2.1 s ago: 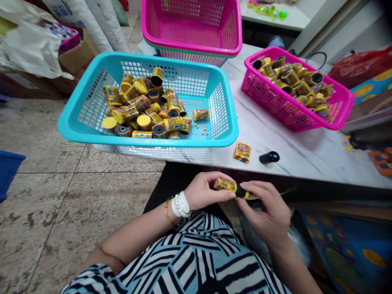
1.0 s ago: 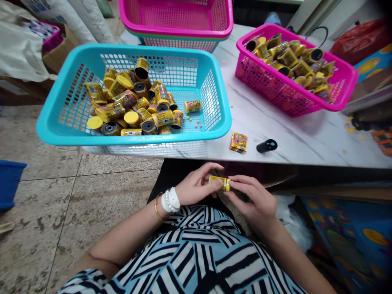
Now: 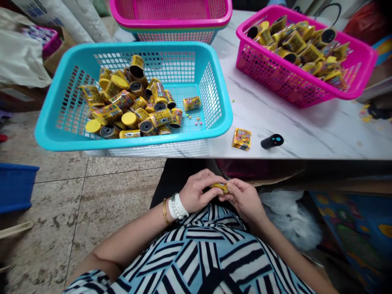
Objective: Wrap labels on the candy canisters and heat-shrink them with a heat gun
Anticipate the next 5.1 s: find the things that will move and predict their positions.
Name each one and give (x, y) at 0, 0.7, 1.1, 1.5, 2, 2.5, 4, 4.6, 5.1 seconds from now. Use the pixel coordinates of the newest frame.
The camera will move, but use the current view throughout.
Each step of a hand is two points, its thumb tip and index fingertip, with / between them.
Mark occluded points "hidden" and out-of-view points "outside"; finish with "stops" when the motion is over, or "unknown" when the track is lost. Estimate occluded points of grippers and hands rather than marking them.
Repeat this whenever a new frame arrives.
yellow candy canister: (220, 188) (216, 188) (215, 185) (215, 183) (187, 109) stops
single yellow label sleeve: hidden hidden hidden hidden hidden (239, 136) (218, 140) stops
left hand: (224, 191)/(227, 181) (216, 178)/(212, 189) (217, 183)/(217, 193) (216, 192)/(221, 189) (210, 184)/(214, 184) (227, 183)/(226, 182) (235, 183)/(231, 184) (276, 140)/(276, 129) (265, 150)/(268, 139)
right hand: (225, 184)/(223, 185) (220, 194)/(217, 183) (221, 193)/(220, 188) (224, 193)/(223, 189) (243, 160)/(240, 148) (241, 146)/(239, 142) (287, 169)/(283, 168) (376, 110)/(377, 108) unknown

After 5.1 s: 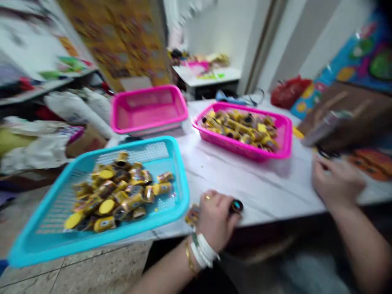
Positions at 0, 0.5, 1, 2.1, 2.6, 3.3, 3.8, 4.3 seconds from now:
small black device with blue light: (236, 207) (230, 206) (231, 205) (253, 175) (251, 173) (250, 172) (254, 182) (253, 184)
left hand: (238, 218)/(237, 206) (229, 217)/(230, 206) (234, 213)/(232, 200) (236, 207)/(229, 193) (240, 204)/(233, 192) (240, 202)/(231, 190) unknown

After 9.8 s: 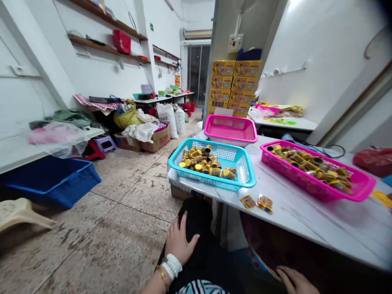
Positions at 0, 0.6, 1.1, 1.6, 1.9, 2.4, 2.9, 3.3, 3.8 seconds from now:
stack of yellow labels: (265, 203) (265, 203) (266, 204) (272, 195) (280, 193) (278, 191) (277, 194) (278, 198) (280, 198)
left hand: (194, 232)/(185, 212) (202, 235)/(201, 221) (251, 212)/(250, 197) (249, 207)/(249, 198) (250, 204)/(250, 203) (246, 198)/(247, 194) stops
right hand: (279, 269)/(275, 266) (284, 206)/(283, 199) (266, 205)/(269, 201) (273, 194)/(275, 190) (279, 190)/(282, 191) (253, 196)/(252, 196) (283, 191)/(283, 190) (280, 194)/(281, 191) (276, 199)/(279, 193)

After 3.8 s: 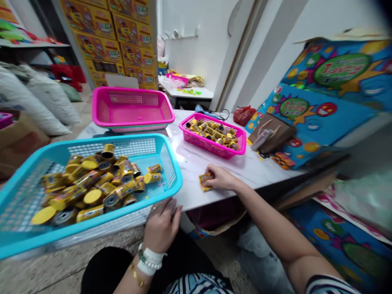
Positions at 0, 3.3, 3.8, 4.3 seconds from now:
right hand: (204, 184)/(205, 177) (183, 164)/(185, 162) (190, 167)/(192, 166) (187, 156)/(189, 161)

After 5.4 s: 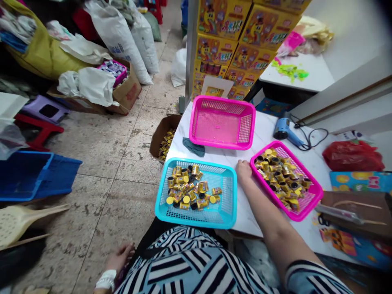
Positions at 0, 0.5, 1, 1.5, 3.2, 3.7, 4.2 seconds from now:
empty pink basket: (222, 123) (222, 123) hidden hidden (207, 136) hidden hidden
left hand: (132, 243)/(131, 253) (134, 183)/(133, 185) (128, 217)/(127, 220) (121, 225)/(121, 231) (178, 134)/(175, 132) unknown
right hand: (233, 166)/(236, 163) (248, 176)/(243, 180) unknown

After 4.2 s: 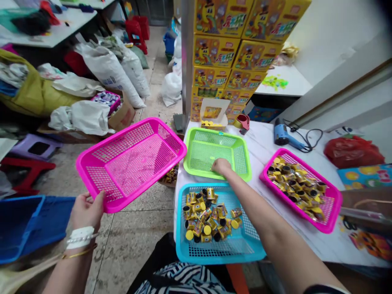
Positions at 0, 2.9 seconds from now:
right hand: (211, 166)/(214, 164) (285, 270)/(275, 263)

